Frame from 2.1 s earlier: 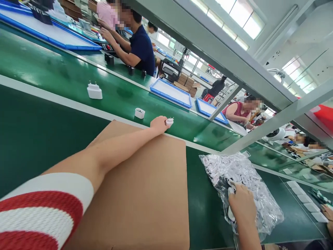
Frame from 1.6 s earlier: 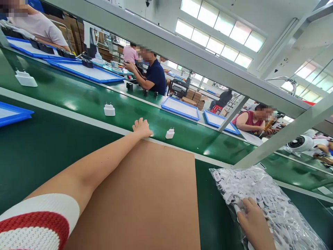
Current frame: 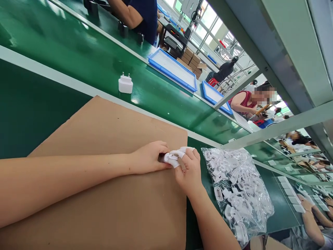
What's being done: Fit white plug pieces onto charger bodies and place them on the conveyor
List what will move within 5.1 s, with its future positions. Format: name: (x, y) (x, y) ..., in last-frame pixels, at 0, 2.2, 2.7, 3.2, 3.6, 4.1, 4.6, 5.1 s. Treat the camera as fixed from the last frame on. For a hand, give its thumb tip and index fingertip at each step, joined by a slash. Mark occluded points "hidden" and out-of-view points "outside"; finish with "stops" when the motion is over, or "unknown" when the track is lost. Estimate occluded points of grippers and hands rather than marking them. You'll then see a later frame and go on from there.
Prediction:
white charger body: (164, 158) (111, 79) (111, 79) (111, 79) hidden hidden hidden hidden
clear bag of white plug pieces: (237, 189) (237, 189) (237, 189) (237, 189) (237, 189) (232, 180) (237, 176) (235, 183)
white plug piece: (171, 159) (113, 71) (113, 71) (113, 71) hidden hidden hidden hidden

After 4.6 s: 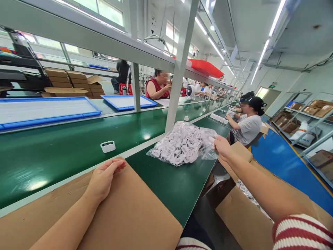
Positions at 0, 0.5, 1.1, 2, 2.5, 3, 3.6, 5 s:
white charger body: (108, 147) (108, 147) (62, 166) (73, 230) (64, 218) outside outside outside
clear bag of white plug pieces: (183, 144) (188, 148) (191, 148) stops
white plug piece: hidden hidden hidden (127, 180) (129, 182) (106, 211) (109, 212) (115, 209)
left hand: (126, 162)/(124, 163) (123, 162)/(122, 163) (88, 164)/(59, 161) (121, 213)/(110, 188) (117, 207)/(118, 197) (122, 211)/(119, 211) (124, 215)/(116, 217) (122, 213)/(120, 213)
right hand: (207, 139)/(209, 140) (218, 153)/(220, 145) (189, 162)/(183, 157) (124, 186)/(125, 176) (130, 187)/(126, 180) (115, 203)/(106, 205) (124, 199)/(110, 208) (113, 209)/(112, 205)

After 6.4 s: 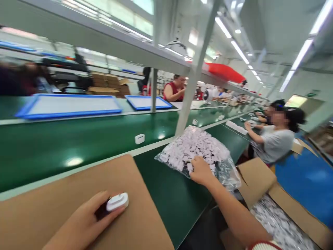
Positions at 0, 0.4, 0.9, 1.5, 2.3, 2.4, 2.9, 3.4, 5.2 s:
white charger body: (117, 203) (59, 160) outside outside outside outside hidden hidden hidden
white charger body: (139, 139) (139, 139) (139, 139) (110, 188) (96, 206) (96, 207) (96, 210) (100, 198) outside
white plug piece: (118, 199) (64, 155) (43, 157) (43, 157) (43, 157) hidden hidden hidden hidden
white plug piece: hidden hidden (136, 168) (132, 176) (102, 201) (102, 201) (105, 202) (110, 186) outside
left hand: (120, 212)/(123, 204) (75, 157)/(66, 157) (110, 147)/(97, 138) (123, 186)/(122, 183) (122, 198)/(122, 198) (122, 199)/(122, 199) (123, 198)/(119, 202) (120, 192)/(117, 183) unknown
right hand: (192, 172)/(188, 166) (198, 167)/(195, 166) (132, 167)/(136, 165) (129, 176)/(133, 170) (117, 192)/(105, 194) (117, 193)/(106, 194) (120, 192)/(115, 194) (123, 187)/(121, 166) (116, 208)/(103, 209)

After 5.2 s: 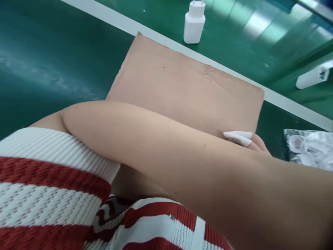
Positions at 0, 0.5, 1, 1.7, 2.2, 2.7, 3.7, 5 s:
white charger body: (312, 77) (312, 77) (312, 77) (312, 77) (306, 40) (309, 117) (244, 134) (232, 131)
white plug piece: hidden hidden hidden hidden hidden outside (242, 133) (235, 132)
right hand: (235, 147)/(228, 135) (229, 148)/(226, 137) (230, 151)/(225, 141) outside (328, 203)/(321, 190) outside (246, 142)/(252, 125) (255, 135)/(252, 125)

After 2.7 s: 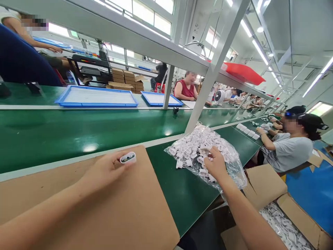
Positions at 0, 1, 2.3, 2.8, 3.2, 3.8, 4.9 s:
white charger body: (127, 158) (124, 176) (115, 181) (112, 183) (112, 184) (114, 183) (86, 136)
white plug piece: (206, 154) (137, 167) (111, 175) (111, 178) (108, 179) (108, 179) (38, 161)
left hand: (134, 160)/(134, 154) (132, 181)/(136, 176) (132, 182)/(133, 181) (132, 181)/(134, 182) (132, 181)/(134, 183) (133, 181)/(133, 182) (111, 132)/(95, 128)
right hand: (201, 156)/(199, 153) (145, 176)/(140, 166) (132, 173)/(124, 172) (134, 173)/(129, 179) (134, 174)/(126, 178) (133, 174)/(129, 180) (202, 162)/(200, 162)

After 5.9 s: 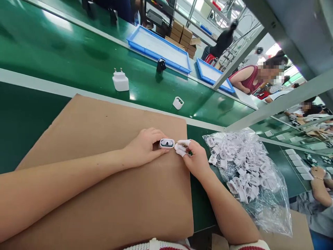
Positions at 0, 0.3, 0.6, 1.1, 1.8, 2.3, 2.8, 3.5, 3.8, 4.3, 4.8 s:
white charger body: (167, 144) (166, 147) (163, 148) (158, 149) (164, 146) (156, 91) (133, 86) stops
white charger body: (178, 103) (178, 103) (178, 103) (178, 103) (178, 103) (178, 103) (106, 67) (162, 146) (161, 144) (163, 145) (159, 147)
white plug piece: (181, 148) (179, 143) (165, 145) (156, 146) (165, 144) (156, 83) (133, 77) stops
white plug piece: hidden hidden hidden hidden hidden hidden hidden (218, 162) (179, 149) (180, 151) (168, 145)
left hand: (171, 150)/(168, 144) (170, 154)/(169, 150) (169, 155)/(170, 150) (168, 155)/(166, 153) (171, 146)/(168, 143) (161, 102)/(157, 86) (123, 82)/(121, 72) (166, 151)/(168, 136) (165, 151)/(166, 141) (165, 151)/(166, 147) (164, 152)/(166, 150)
right hand: (179, 149)/(177, 144) (184, 142)/(182, 136) (172, 146)/(173, 139) (172, 147)/(161, 144) (184, 154)/(189, 136) (233, 175)/(229, 173) unknown

